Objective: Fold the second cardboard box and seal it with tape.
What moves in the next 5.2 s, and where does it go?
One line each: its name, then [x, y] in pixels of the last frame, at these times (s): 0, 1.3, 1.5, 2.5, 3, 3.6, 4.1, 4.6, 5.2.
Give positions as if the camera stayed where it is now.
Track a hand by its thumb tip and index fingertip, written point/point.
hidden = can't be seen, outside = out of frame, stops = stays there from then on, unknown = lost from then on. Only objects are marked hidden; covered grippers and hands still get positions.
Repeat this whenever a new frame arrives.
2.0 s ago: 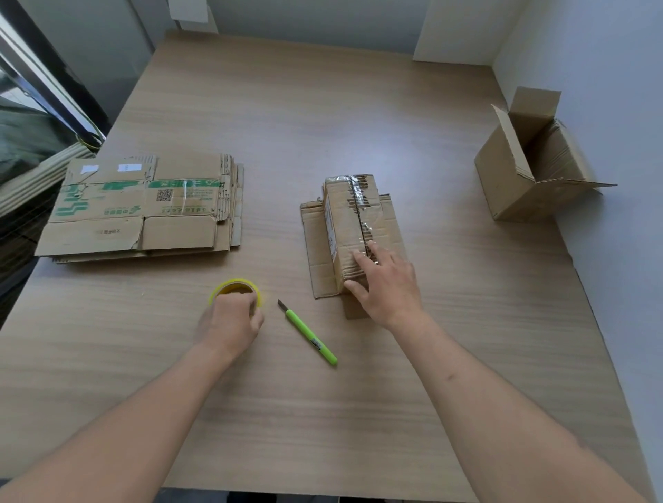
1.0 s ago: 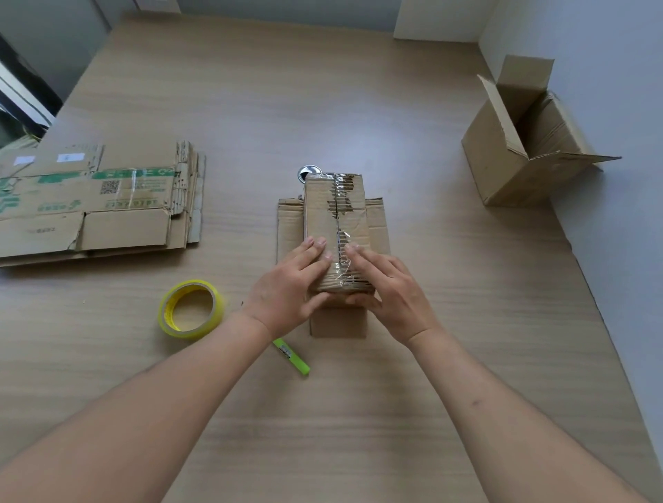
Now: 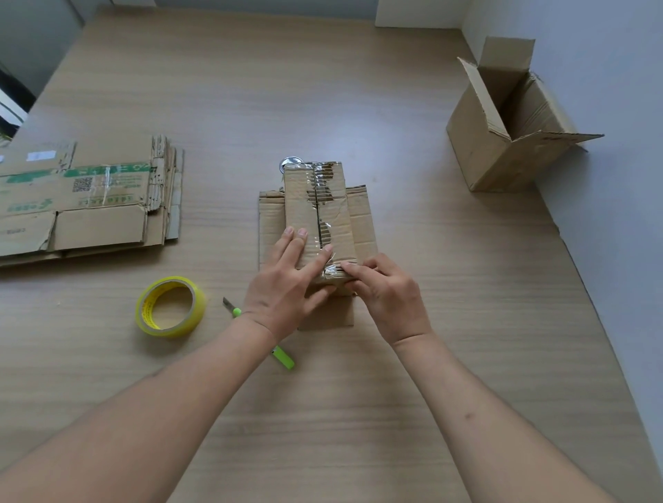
small brown cardboard box: [318, 232] [346, 214] [344, 222] [337, 214] [334, 212] [315, 211] [308, 217] [305, 212] [309, 212]
left hand: [327, 287]/[324, 249] [335, 232]/[340, 204] [325, 221]/[327, 208] [317, 244]/[317, 219] [329, 256]/[328, 232] [335, 266]/[332, 230] [308, 265]/[320, 231] [287, 254]/[320, 225] [320, 268]/[320, 231]
right hand: [351, 279]/[346, 263] [391, 260]/[398, 215] [388, 240]/[392, 202] [336, 271]/[340, 236] [340, 256]/[343, 236] [354, 246]/[365, 237] [353, 235]/[368, 222] [314, 272]/[339, 238] [346, 263]/[341, 237]

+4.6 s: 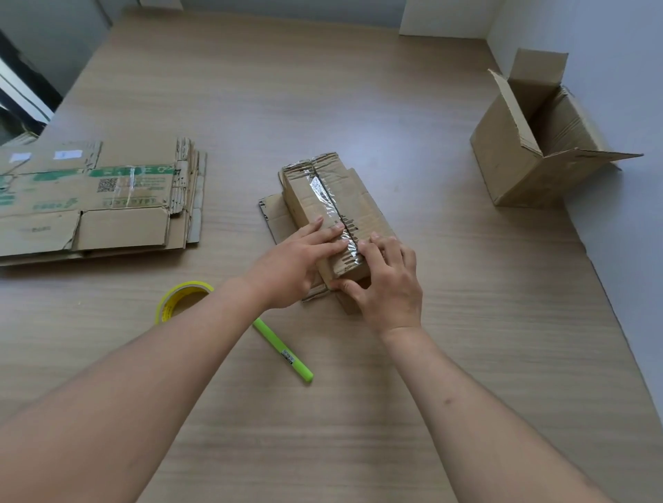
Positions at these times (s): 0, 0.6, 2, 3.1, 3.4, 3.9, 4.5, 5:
small brown cardboard box: [329, 223] [333, 223] [352, 193] [372, 222] [376, 232] [398, 227] [426, 194] [436, 155]
left hand: [309, 264]/[344, 236] [343, 280]/[344, 242] [282, 252]/[274, 223] [309, 267]/[318, 230] [300, 273]/[324, 242] [337, 259]/[352, 226] [386, 215]/[377, 180] [408, 186]/[400, 157]
right hand: [337, 284]/[363, 250] [368, 275]/[365, 249] [357, 221]/[378, 208] [326, 266]/[357, 237] [319, 286]/[347, 269] [364, 269]/[383, 245] [428, 233]/[430, 201] [439, 183]/[442, 156]

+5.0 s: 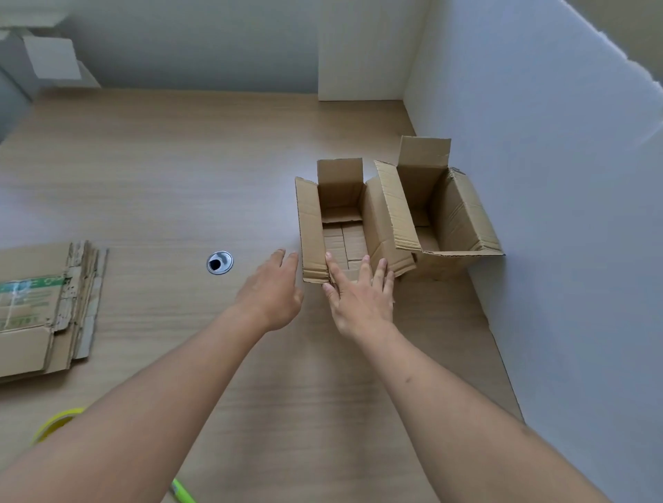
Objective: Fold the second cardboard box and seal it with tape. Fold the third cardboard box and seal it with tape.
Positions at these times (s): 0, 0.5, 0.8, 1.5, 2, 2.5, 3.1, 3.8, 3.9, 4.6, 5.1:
small brown cardboard box: [347, 228] [353, 214] [352, 215] [362, 217] stops
green-printed cardboard box: [29, 305] [29, 305] [29, 305] [29, 305] [29, 305] [29, 305] [29, 305] [29, 308] [37, 309] outside outside
left hand: [296, 285]/[291, 252] [307, 274]/[301, 244] [303, 277]/[296, 248] [242, 338]/[234, 299] [55, 444]/[54, 387] outside outside outside outside outside outside
right hand: [326, 279]/[331, 249] [330, 262]/[335, 234] [328, 263]/[331, 236] [286, 327]/[302, 306] [112, 442]/[147, 381] outside outside outside/[21, 304] outside/[36, 290] outside/[13, 266] outside/[8, 282]

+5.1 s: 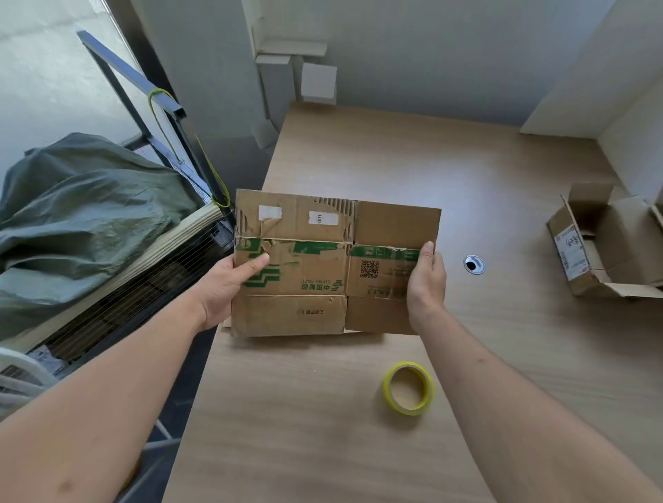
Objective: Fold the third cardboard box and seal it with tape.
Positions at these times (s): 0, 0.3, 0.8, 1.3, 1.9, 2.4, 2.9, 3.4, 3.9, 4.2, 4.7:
green-printed cardboard box: [337, 268] [351, 268] [426, 319] [553, 349] [573, 358] [573, 363] [560, 366] [556, 356] [548, 356] [557, 352] [545, 347]
left hand: [269, 255]/[273, 256] [285, 297]/[287, 270] [346, 309]/[349, 302] [489, 295]/[512, 318] [534, 333]/[537, 307] [571, 362]/[548, 370] [558, 366]/[514, 334] [539, 351]/[530, 320] [558, 376]/[551, 343] [569, 369]/[564, 330] [576, 378]/[565, 325]
right hand: [433, 245]/[415, 261] [446, 240]/[432, 259] [535, 317]/[518, 325] [658, 352]/[617, 350] [630, 355]/[619, 342] [586, 342]/[615, 320] [617, 352]/[610, 335] [595, 356]/[589, 342] [563, 359]/[559, 327] [639, 375]/[612, 357] [627, 363]/[558, 354]

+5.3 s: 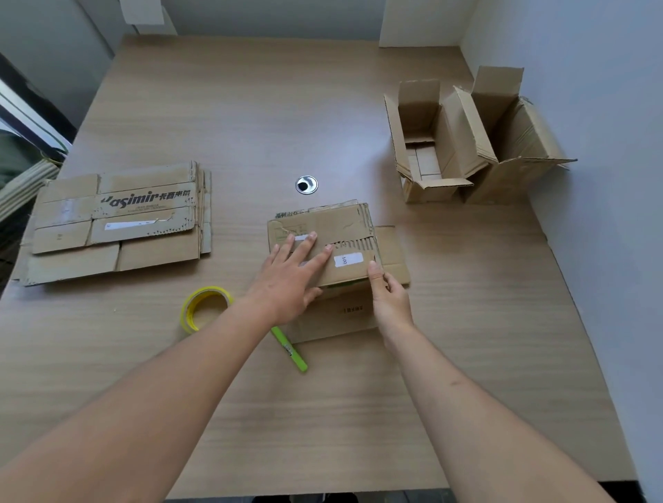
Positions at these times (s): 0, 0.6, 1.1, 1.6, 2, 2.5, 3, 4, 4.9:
yellow tape roll: [207, 310] [207, 310] [202, 308] [196, 277] [251, 237] [289, 244] [293, 245] [315, 245] [327, 249]
green-printed cardboard box: [327, 261] [308, 261] [297, 266] [292, 273] [290, 277] [296, 273] stops
left hand: [322, 285]/[329, 240] [267, 282]/[279, 256] [233, 320]/[219, 297] [207, 285]/[211, 262] [251, 252]/[275, 231] [285, 272]/[302, 261] [287, 271]/[303, 260] [321, 247]/[301, 260] [336, 253]/[334, 253]
right hand: [367, 260]/[370, 271] [324, 263]/[317, 241] [316, 267]/[309, 246] [310, 276]/[307, 255] [310, 276]/[323, 242] [312, 277]/[331, 247] [314, 276]/[317, 272] [353, 256]/[363, 254] [361, 275]/[368, 266]

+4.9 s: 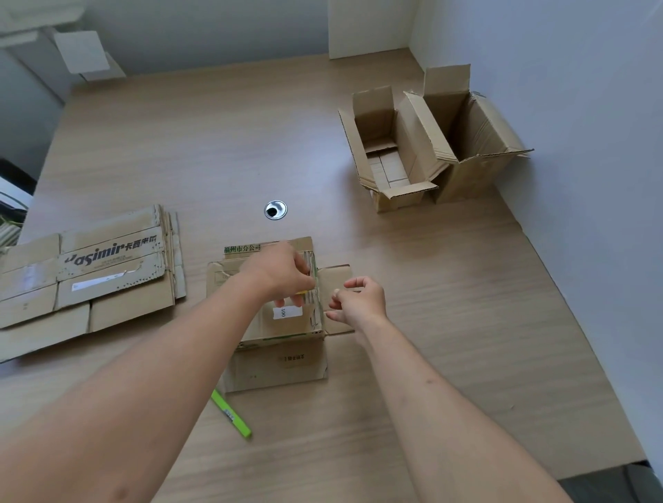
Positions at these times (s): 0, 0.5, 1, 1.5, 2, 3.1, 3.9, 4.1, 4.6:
yellow tape roll: [293, 284] [291, 286] [289, 289] [216, 306] [184, 325] [194, 321] [181, 326] [201, 320] [191, 326]
green-printed cardboard box: [269, 310] [269, 310] [263, 309] [256, 314] [256, 316] [258, 317] [266, 311] stops
left hand: [309, 280]/[308, 280] [306, 281]/[305, 277] [305, 275]/[310, 266] [252, 284]/[255, 289] [214, 301]/[248, 293] [219, 305]/[227, 312] [202, 315]/[209, 317] [222, 312]/[226, 311] [196, 324]/[219, 312]
right hand: [339, 296]/[346, 286] [326, 293]/[323, 290] [308, 296]/[312, 267] [309, 293]/[309, 266] [310, 290]/[309, 267] [258, 305]/[271, 267] [267, 298]/[280, 259] [269, 294]/[286, 253] [226, 300]/[290, 255]

